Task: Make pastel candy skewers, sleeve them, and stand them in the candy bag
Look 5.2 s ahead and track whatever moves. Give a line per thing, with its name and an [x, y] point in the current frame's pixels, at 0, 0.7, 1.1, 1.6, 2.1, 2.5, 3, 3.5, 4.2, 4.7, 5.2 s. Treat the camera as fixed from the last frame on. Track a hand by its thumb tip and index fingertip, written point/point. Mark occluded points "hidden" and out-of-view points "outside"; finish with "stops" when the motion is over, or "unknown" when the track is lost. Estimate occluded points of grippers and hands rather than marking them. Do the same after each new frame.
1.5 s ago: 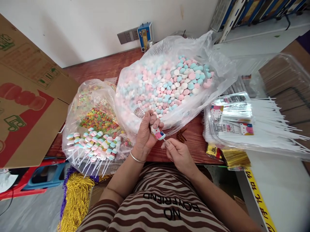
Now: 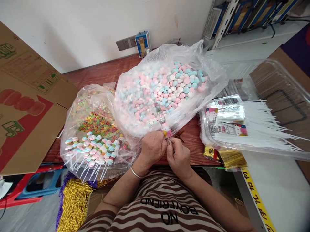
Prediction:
pastel candy skewer in printed sleeve: [161, 121] [154, 125] [157, 125] [159, 137] [148, 132] [151, 131] [173, 139] [175, 135] [173, 130] [171, 145] [161, 150]
gold twist tie: hidden hidden hidden hidden hidden [183, 139] [165, 145] [165, 142] [165, 138] [180, 133] hidden
left hand: [164, 137]/[164, 142] [165, 136]/[169, 136] [168, 137]/[169, 133] [161, 147]/[161, 147] [151, 141]/[149, 142] [152, 141]/[151, 144] [160, 144]/[164, 144] [165, 141]/[165, 142] [162, 142]/[166, 136] [158, 148]/[158, 140] unknown
right hand: [169, 143]/[166, 142] [166, 143]/[164, 144] [168, 137]/[168, 141] [162, 150]/[163, 160] [182, 139]/[181, 141] [186, 138]/[185, 140] [168, 146]/[170, 148] [168, 144]/[169, 145] [167, 140]/[164, 140] [180, 139]/[180, 144] [165, 152]/[165, 158]

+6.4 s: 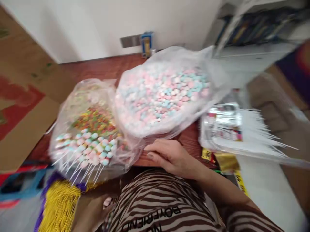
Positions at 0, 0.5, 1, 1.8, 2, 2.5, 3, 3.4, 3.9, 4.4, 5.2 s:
clear printed candy sleeve: hidden hidden [216, 110] [166, 139] [161, 138] [150, 139] [152, 140] [148, 139] [148, 139] [150, 140] [156, 140]
left hand: [113, 202]/[112, 203] [166, 180]/[173, 172] [168, 178]/[174, 171] [176, 140]/[173, 141] [170, 139]/[165, 141] [153, 136]/[149, 138] [153, 135]/[149, 138] [146, 132]/[147, 138] [145, 132]/[147, 140] [149, 136]/[149, 139] [159, 138]/[156, 140]
right hand: [151, 155]/[144, 154] [216, 119]/[217, 113] [223, 108]/[217, 112] [179, 144]/[178, 144] [173, 142]/[174, 149] [159, 143]/[161, 145] [162, 143]/[165, 146] [163, 148]/[164, 141] [164, 149]/[163, 144] [159, 152]/[156, 143] [167, 145]/[161, 145]

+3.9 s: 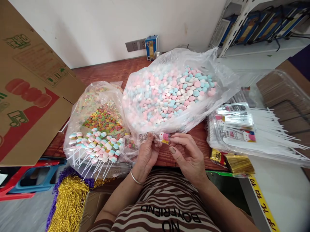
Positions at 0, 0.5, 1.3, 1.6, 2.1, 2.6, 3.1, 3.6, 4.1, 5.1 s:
clear printed candy sleeve: [155, 137] [157, 138] [162, 139] [158, 137] [153, 139] [76, 184] [67, 190] [95, 160] [121, 141] [130, 140]
pastel candy skewer: hidden hidden hidden hidden hidden hidden [73, 142] [110, 132] [149, 144] [165, 148]
left hand: [152, 131]/[153, 139] [155, 134]/[154, 138] [166, 136]/[162, 138] [157, 131]/[159, 137] [151, 131]/[154, 138] [68, 179]/[78, 185] [57, 188]/[70, 190] [84, 155]/[92, 164] [120, 136]/[125, 144] [129, 137]/[129, 140]
right hand: [171, 147]/[170, 142] [165, 150]/[163, 141] [174, 144]/[167, 143] [169, 147]/[167, 143] [172, 150]/[168, 142] [113, 154]/[110, 153] [69, 156]/[72, 158] [126, 134]/[125, 137] [170, 156]/[162, 153] [188, 159]/[180, 156]

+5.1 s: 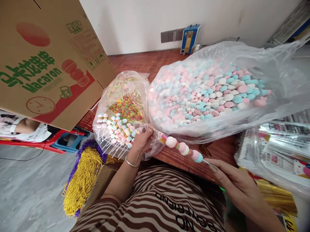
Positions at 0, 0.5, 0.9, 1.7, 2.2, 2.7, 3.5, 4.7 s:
clear printed candy sleeve: [151, 132] [155, 132] [156, 133] [160, 132] [158, 131] [160, 124] [167, 123] [168, 125]
pastel candy skewer: [185, 150] [188, 150] [186, 152] [187, 149] [179, 149] [176, 145] [179, 138] [179, 139]
left hand: [152, 129]/[149, 131] [157, 125]/[155, 132] [157, 128]/[156, 135] [164, 128]/[157, 134] [166, 127]/[163, 126] [164, 118]/[167, 123] [175, 125]/[181, 131] [170, 114]/[175, 118]
right hand: [211, 169]/[200, 162] [210, 171]/[199, 163] [209, 169]/[198, 164] [215, 170]/[209, 167] [201, 168]/[198, 168] [192, 165]/[189, 162] [189, 152]/[185, 161] [189, 155]/[186, 157]

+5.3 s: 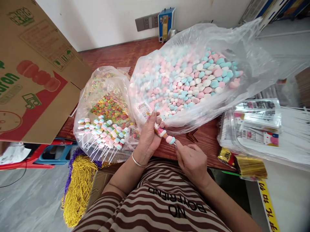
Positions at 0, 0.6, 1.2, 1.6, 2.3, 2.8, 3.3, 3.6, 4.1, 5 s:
clear printed candy sleeve: [152, 121] [153, 123] [158, 118] [155, 119] [156, 121] [156, 118] [159, 121] [152, 122] [171, 114] [166, 116]
pastel candy skewer: [163, 133] [160, 132] [167, 127] [163, 129] [163, 129] [161, 128] [161, 124] [155, 125] [172, 116] [168, 119]
left hand: [155, 111]/[159, 113] [152, 108]/[153, 107] [162, 112]/[162, 111] [155, 111]/[156, 110] [155, 113]/[160, 114] [157, 113]/[163, 113] [155, 112]/[160, 110] [153, 108]/[158, 111] [177, 128]/[182, 132] [181, 133]/[178, 130]
right hand: [176, 148]/[171, 143] [172, 143]/[166, 151] [178, 139]/[172, 144] [176, 146]/[172, 150] [176, 142]/[169, 145] [174, 142]/[172, 150] [175, 138]/[172, 144] [172, 146]/[168, 141] [180, 138]/[178, 133] [185, 138]/[176, 136]

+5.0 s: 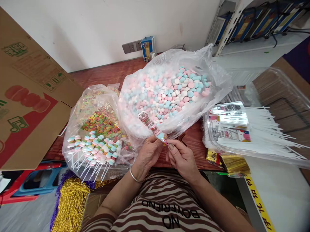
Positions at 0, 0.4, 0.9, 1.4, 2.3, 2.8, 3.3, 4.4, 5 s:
clear printed candy sleeve: [152, 126] [160, 125] [154, 127] [146, 127] [159, 127] [162, 128] [168, 135] [178, 144] [178, 142]
pastel candy skewer: [154, 129] [161, 127] [155, 129] [147, 128] [158, 128] [161, 129] [167, 136] [177, 145] [177, 143]
gold twist tie: hidden hidden hidden hidden [187, 141] [186, 141] [187, 140] hidden [166, 149]
left hand: [164, 140]/[163, 138] [166, 139]/[166, 142] [161, 143]/[160, 143] [155, 142]/[155, 140] [155, 141]/[156, 143] [156, 141]/[156, 146] [156, 145]/[159, 147] [161, 150]/[168, 146] [163, 149]/[165, 139]
right hand: [170, 144]/[163, 144] [166, 142]/[165, 151] [161, 151]/[161, 160] [179, 142]/[178, 144] [190, 142]/[187, 144] [188, 141]/[187, 143] [189, 141]/[187, 140] [186, 148]/[179, 139] [174, 150]/[173, 154]

